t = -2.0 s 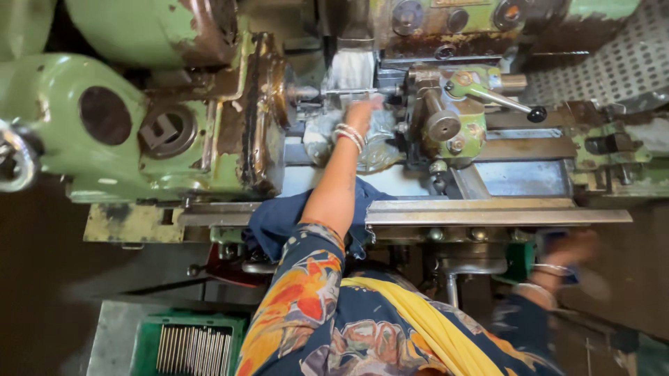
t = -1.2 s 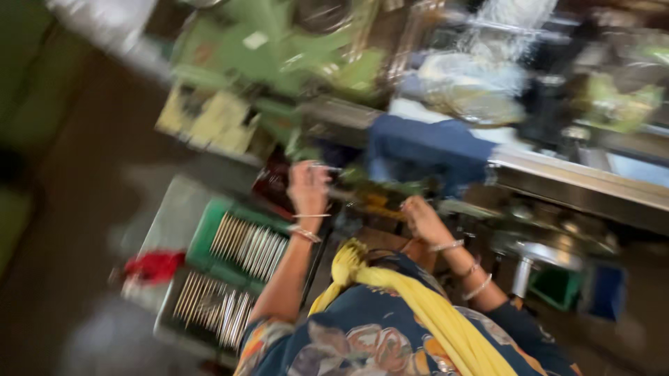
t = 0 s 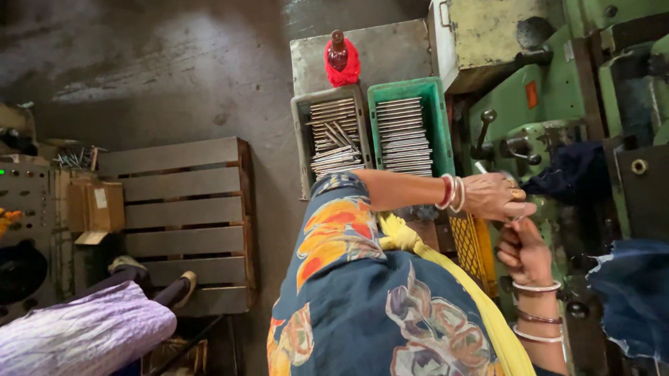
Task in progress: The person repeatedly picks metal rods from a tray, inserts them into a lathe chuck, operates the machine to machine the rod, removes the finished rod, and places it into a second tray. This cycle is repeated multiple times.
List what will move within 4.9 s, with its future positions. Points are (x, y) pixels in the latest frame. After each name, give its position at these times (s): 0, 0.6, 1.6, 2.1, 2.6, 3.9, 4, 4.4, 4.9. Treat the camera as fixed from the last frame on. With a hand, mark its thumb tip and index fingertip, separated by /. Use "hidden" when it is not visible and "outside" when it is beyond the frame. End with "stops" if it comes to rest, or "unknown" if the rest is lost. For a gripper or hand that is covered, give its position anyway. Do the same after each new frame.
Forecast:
steel rod: (494, 182) (406, 183) hidden hidden hidden hidden hidden hidden hidden
steel rod: hidden hidden hidden (489, 191) (500, 242) (485, 185) (468, 179) (480, 189) (478, 194)
small metal clamp ring: (513, 203) (583, 288) (544, 268) (533, 233) (544, 239) (492, 184) (474, 178) (486, 189) (482, 193)
small metal key: (542, 249) (576, 299) hidden hidden (550, 255) (513, 351) (513, 350) (512, 342) (510, 334)
left hand: (519, 223)/(528, 212) (414, 192)/(421, 181) (356, 127)/(338, 128) (504, 197)/(517, 188) (538, 242)/(548, 238) (513, 198)/(487, 188) (497, 190)/(469, 182) (504, 200)/(478, 190) (500, 204)/(477, 194)
right hand: (523, 223)/(517, 230) (585, 299)/(574, 302) (553, 278)/(540, 279) (536, 244)/(525, 243) (564, 261)/(546, 261) (517, 334)/(508, 335) (508, 346)/(500, 347) (501, 344)/(495, 345) (517, 322)/(513, 316)

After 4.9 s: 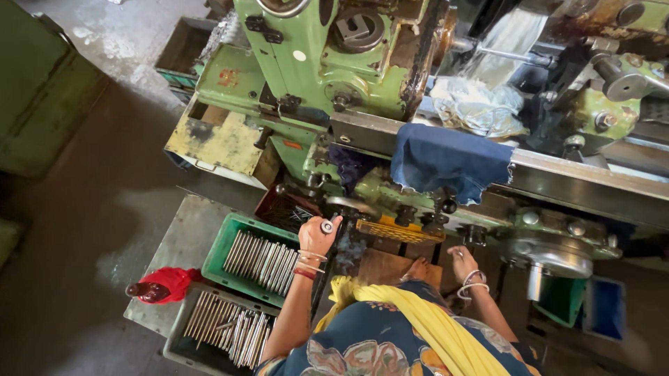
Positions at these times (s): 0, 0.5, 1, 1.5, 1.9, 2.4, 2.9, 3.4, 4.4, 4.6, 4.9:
steel rod: (506, 54) (506, 54) (506, 54) (506, 54) (504, 58) (505, 57) (508, 58) (496, 70) (492, 67) (493, 67) (488, 68)
steel rod: (325, 230) (372, 218) (498, 62) (507, 68) (505, 67) (510, 64) (513, 63) (506, 67) (497, 58) (495, 58) (491, 61)
small metal clamp ring: (326, 227) (374, 216) (491, 27) (502, 53) (494, 48) (495, 45) (498, 45) (487, 52) (476, 55) (475, 55) (468, 57)
ball-tipped metal lever: outside outside outside (654, 95) (655, 97) (661, 99) (658, 102) (660, 98) (659, 99) (638, 114) (638, 111)
small metal key: (458, 254) (465, 212) hidden hidden hidden hidden hidden hidden hidden hidden hidden
left hand: (340, 218)/(325, 230) (390, 210)/(372, 218) (515, 21)/(503, 51) (512, 38)/(498, 54) (502, 36)/(495, 46) (504, 35)/(500, 44) (507, 32)/(501, 45) (494, 38)/(489, 49) (488, 35)/(482, 42) (501, 35)/(480, 40) (476, 37)/(481, 43)
right hand: (449, 244)/(445, 243) (477, 214)/(466, 210) outside outside outside outside outside outside outside (662, 126)/(665, 128) (658, 132)/(664, 128)

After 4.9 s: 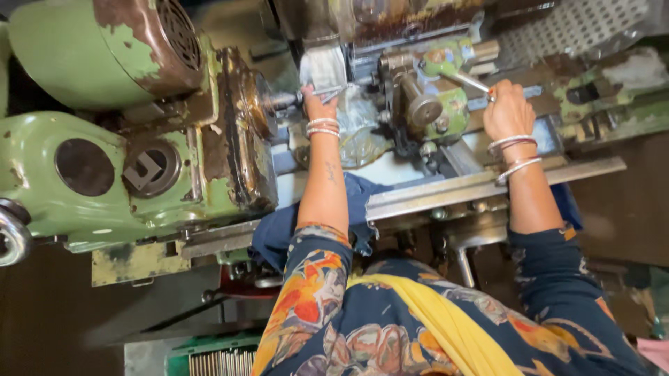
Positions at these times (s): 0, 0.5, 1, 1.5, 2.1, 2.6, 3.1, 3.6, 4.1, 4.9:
steel rod: (325, 98) (325, 99) (342, 93) (180, 256) (279, 311) (284, 312) (276, 344) hidden hidden hidden
steel rod: (322, 92) (326, 89) (333, 81) stops
small metal clamp ring: hidden hidden hidden (166, 251) (299, 290) (294, 294) (332, 241) (377, 232) (357, 234) (332, 253)
ball-tipped metal lever: (471, 82) (481, 72) (485, 65) stops
small metal key: hidden hidden hidden (445, 246) hidden hidden hidden (390, 234) (368, 237) (342, 258)
left hand: (296, 76)/(308, 73) (301, 72)/(310, 71) (370, 95)/(358, 90) (178, 250)/(173, 243) (300, 293)/(287, 286) (300, 298)/(286, 293) (285, 334)/(277, 327) outside outside outside
right hand: (494, 98)/(498, 91) (530, 78)/(524, 60) (525, 175)/(529, 164) (438, 243)/(436, 239) (311, 274)/(311, 283) (308, 278)/(310, 285) (349, 240)/(351, 237) (392, 231)/(396, 235) (369, 231)/(372, 237) (344, 249)/(344, 257)

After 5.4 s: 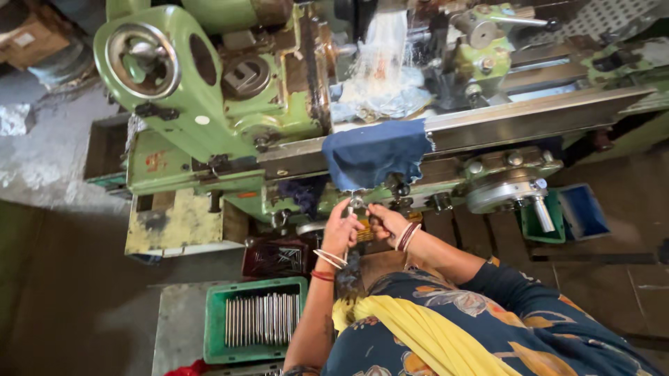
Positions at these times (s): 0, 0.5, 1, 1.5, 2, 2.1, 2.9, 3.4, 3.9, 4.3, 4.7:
steel rod: (349, 228) (353, 230) (347, 222) (336, 233) (338, 224) (351, 209) (405, 55) (396, 53) (398, 49) (397, 44) (397, 43)
small metal clamp ring: (355, 203) (351, 201) (354, 212) (361, 235) (339, 225) (352, 210) (386, 43) (376, 44) (375, 41) (377, 35) (378, 34)
small metal key: (367, 210) (363, 208) (384, 210) (406, 211) (427, 213) (451, 192) hidden hidden hidden hidden hidden
left hand: (352, 215)/(350, 202) (354, 207)/(350, 195) (357, 210)/(352, 204) (373, 218)/(361, 227) (356, 204)/(343, 216) (367, 186)/(353, 198) (391, 27)/(399, 34) (382, 30)/(386, 39) (379, 26)/(383, 31) (381, 21)/(385, 27) (383, 18)/(387, 26)
right hand: (369, 202)/(368, 212) (364, 200)/(363, 207) (364, 201)/(365, 211) (372, 222)/(374, 245) (418, 216)/(420, 223) (440, 196)/(440, 199) (541, 23)/(540, 23) (541, 28)/(540, 27) (543, 28)/(541, 26) (543, 21)/(542, 21) (545, 17)/(544, 17)

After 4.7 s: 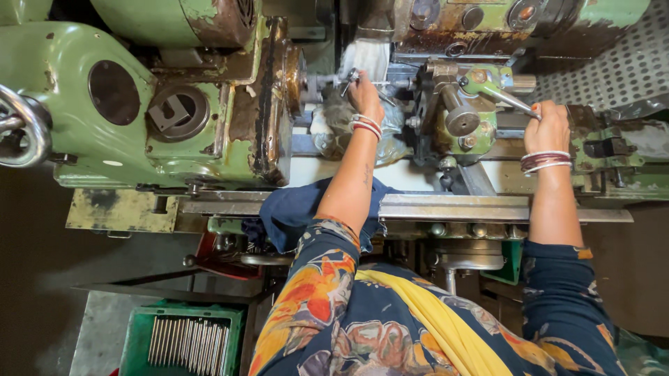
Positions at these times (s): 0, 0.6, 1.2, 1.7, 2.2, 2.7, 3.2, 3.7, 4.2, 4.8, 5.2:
steel rod: (366, 82) (362, 102) (372, 102) (369, 94) (365, 97) (371, 93) (176, 250) (276, 291) (265, 296) (225, 344) hidden
steel rod: (373, 90) (374, 92) (370, 89) (365, 83) (365, 87) (363, 81) (363, 81) hidden hidden hidden hidden
small metal clamp ring: (338, 80) hidden hidden hidden hidden hidden (167, 236) (291, 283) (285, 300) (357, 253) (365, 240)
small metal clamp ring: (353, 74) (348, 84) (345, 82) (339, 81) (336, 86) (336, 80) (336, 80) hidden hidden hidden hidden
small metal key: hidden hidden hidden hidden hidden hidden (414, 276) hidden hidden (371, 257) (380, 244)
left hand: (360, 60)/(366, 66) (352, 65)/(360, 74) (345, 63)/(359, 67) (336, 61)/(348, 62) (337, 61)/(346, 61) (403, 102)/(394, 93) (185, 228)/(177, 228) (294, 290)/(282, 278) (282, 303)/(273, 291) (217, 343)/(217, 336) outside
right hand: (538, 104)/(538, 101) (533, 112)/(535, 107) (538, 108)/(539, 104) (539, 99)/(535, 105) (552, 123)/(552, 106) (551, 223)/(566, 218) (407, 275)/(408, 268) (302, 276)/(301, 281) (294, 293)/(293, 297) (373, 254)/(375, 258) (382, 242)/(385, 247)

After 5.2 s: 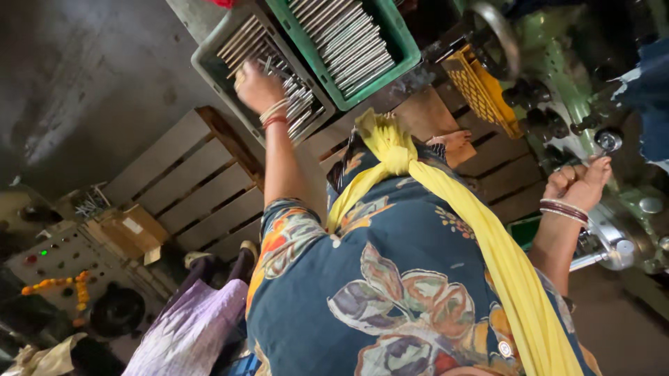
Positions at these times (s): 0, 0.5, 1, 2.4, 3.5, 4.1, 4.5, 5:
steel rod: (247, 69) (205, 40) (495, 86) (466, 6) (406, 4) (426, 6) outside (540, 12)
small metal clamp ring: (607, 140) (569, 125) (542, 64) (471, 8) (409, 4) (430, 6) outside (541, 13)
small metal key: (599, 156) (570, 124) (533, 85) (538, 155) hidden hidden hidden hidden
left hand: (267, 71)/(265, 65) (252, 43)/(255, 51) (536, 75)/(556, 59) (497, 17)/(463, 12) (438, 2)/(406, 9) (459, 1)/(426, 9) outside (575, 15)/(547, 9)
right hand: (609, 158)/(594, 163) (562, 135)/(554, 143) (546, 77)/(531, 83) (550, 142)/(534, 143) outside outside outside outside

